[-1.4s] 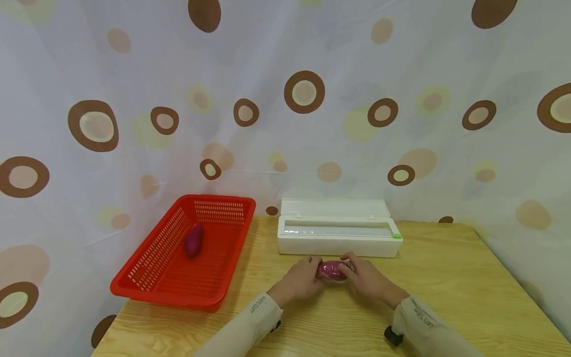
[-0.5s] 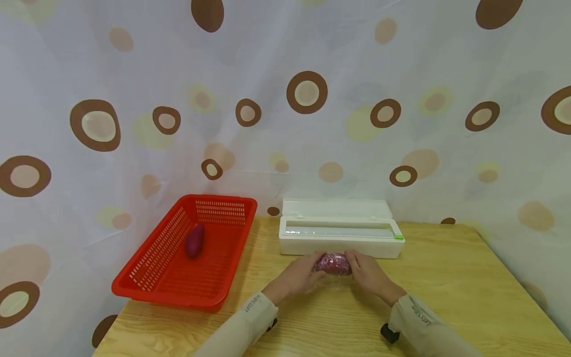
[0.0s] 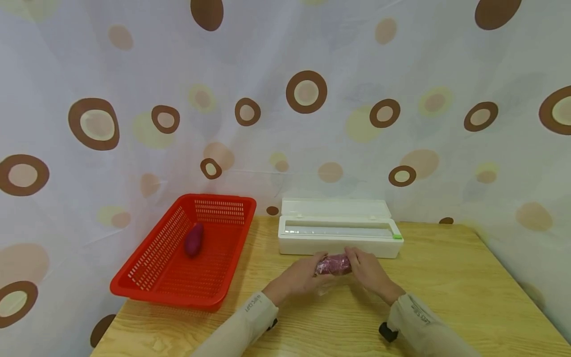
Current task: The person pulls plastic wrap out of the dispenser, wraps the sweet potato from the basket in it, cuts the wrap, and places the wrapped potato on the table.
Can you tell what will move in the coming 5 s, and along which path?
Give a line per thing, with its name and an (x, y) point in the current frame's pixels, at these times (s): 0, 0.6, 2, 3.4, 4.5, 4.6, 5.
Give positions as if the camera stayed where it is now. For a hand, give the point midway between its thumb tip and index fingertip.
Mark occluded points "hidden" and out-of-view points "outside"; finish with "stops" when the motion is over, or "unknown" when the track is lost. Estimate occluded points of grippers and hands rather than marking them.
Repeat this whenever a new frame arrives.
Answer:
purple sweet potato: (334, 265) (335, 266) (331, 265) (433, 267) (441, 266) stops
left hand: (335, 261) (338, 262) (335, 262) (317, 240) (309, 225) (310, 225) (312, 232)
right hand: (349, 247) (351, 251) (342, 251) (437, 258) (403, 234) (393, 231) (361, 228)

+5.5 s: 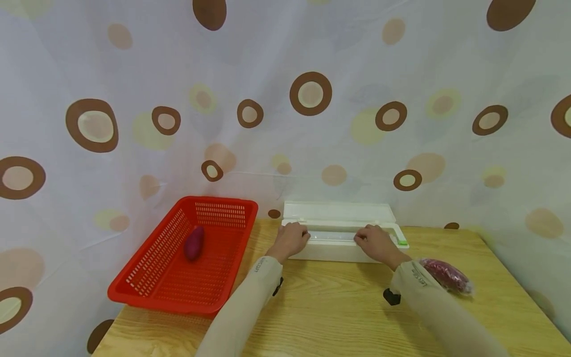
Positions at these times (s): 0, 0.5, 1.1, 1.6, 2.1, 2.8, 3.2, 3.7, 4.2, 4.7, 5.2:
clear plastic wrap sheet: (332, 236) (331, 236) (334, 230) (337, 229) (338, 227) (339, 223) (340, 222) (344, 222) (344, 220) (340, 218) (339, 216)
left hand: (313, 236) (313, 230) (312, 226) (313, 222) (313, 217) (311, 213) (307, 212) (309, 209) (312, 203) (303, 207) (304, 197)
right hand: (358, 237) (358, 236) (364, 229) (371, 226) (372, 221) (375, 217) (378, 216) (385, 215) (386, 208) (383, 201) (386, 194)

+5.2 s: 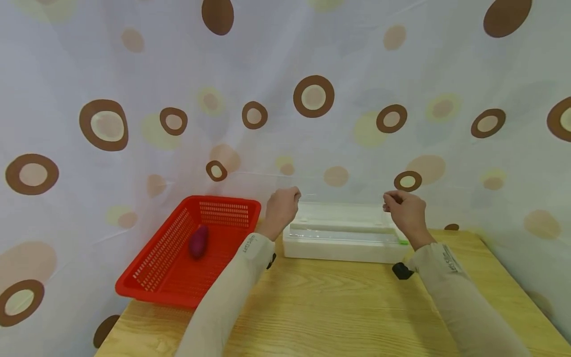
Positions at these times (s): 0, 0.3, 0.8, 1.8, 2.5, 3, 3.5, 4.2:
clear plastic wrap sheet: (341, 215) (344, 211) (345, 206) (348, 199) (352, 205) (352, 250) (351, 287) (350, 292)
left hand: (307, 196) (307, 188) (308, 179) (309, 164) (309, 176) (313, 253) (315, 310) (313, 323)
right hand: (386, 195) (389, 190) (393, 182) (400, 170) (411, 185) (403, 255) (397, 312) (396, 341)

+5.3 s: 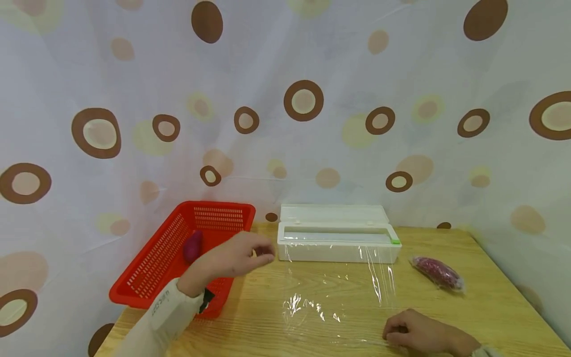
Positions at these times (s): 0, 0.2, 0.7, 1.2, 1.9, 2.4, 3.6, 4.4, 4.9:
purple sweet potato: (193, 246) (193, 246) (193, 246) (194, 246) (199, 249) (210, 223) (310, 271) (347, 316) (350, 322)
left hand: (280, 259) (260, 232) (225, 222) (214, 235) (218, 243) (227, 217) (317, 273) (349, 320) (348, 322)

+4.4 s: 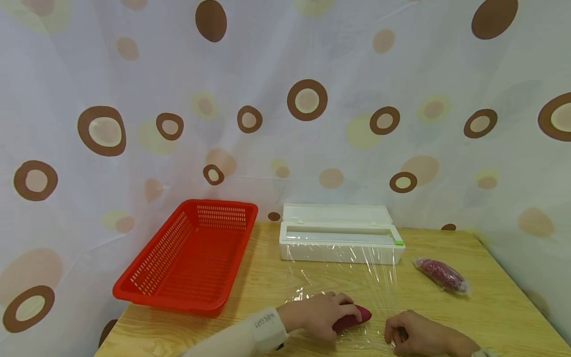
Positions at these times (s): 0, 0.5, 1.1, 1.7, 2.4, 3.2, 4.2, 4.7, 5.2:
purple sweet potato: (348, 317) (351, 324) (353, 324) (349, 317) (342, 303) (342, 297) (339, 286) (337, 280) (340, 276)
clear plastic wrap sheet: (344, 288) (342, 287) (341, 284) (340, 278) (338, 271) (339, 267) (339, 265) stops
left hand: (351, 322) (350, 323) (357, 326) (355, 313) (345, 296) (340, 284) (335, 278) (330, 271) (331, 267)
right hand: (393, 340) (392, 341) (389, 327) (384, 308) (363, 301) (360, 299) (358, 283) (359, 274) (360, 275)

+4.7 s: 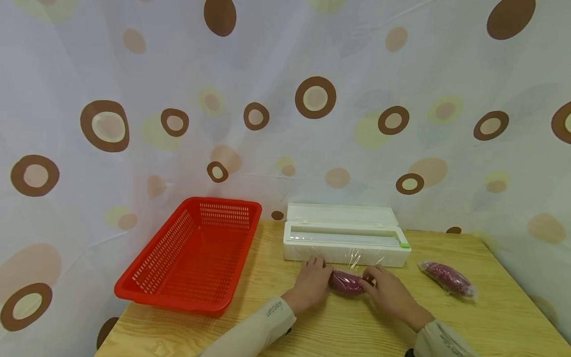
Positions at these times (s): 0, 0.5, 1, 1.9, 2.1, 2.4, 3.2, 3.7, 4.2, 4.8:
purple sweet potato: (347, 284) (352, 279) (355, 267) (360, 271) (375, 270) stops
clear plastic wrap sheet: (348, 265) (350, 264) (352, 260) (367, 269) (380, 273) stops
left hand: (334, 272) (335, 269) (342, 267) (340, 271) (341, 272) (357, 263) (398, 242) (406, 244) stops
right hand: (364, 276) (365, 277) (366, 268) (406, 249) (403, 241) stops

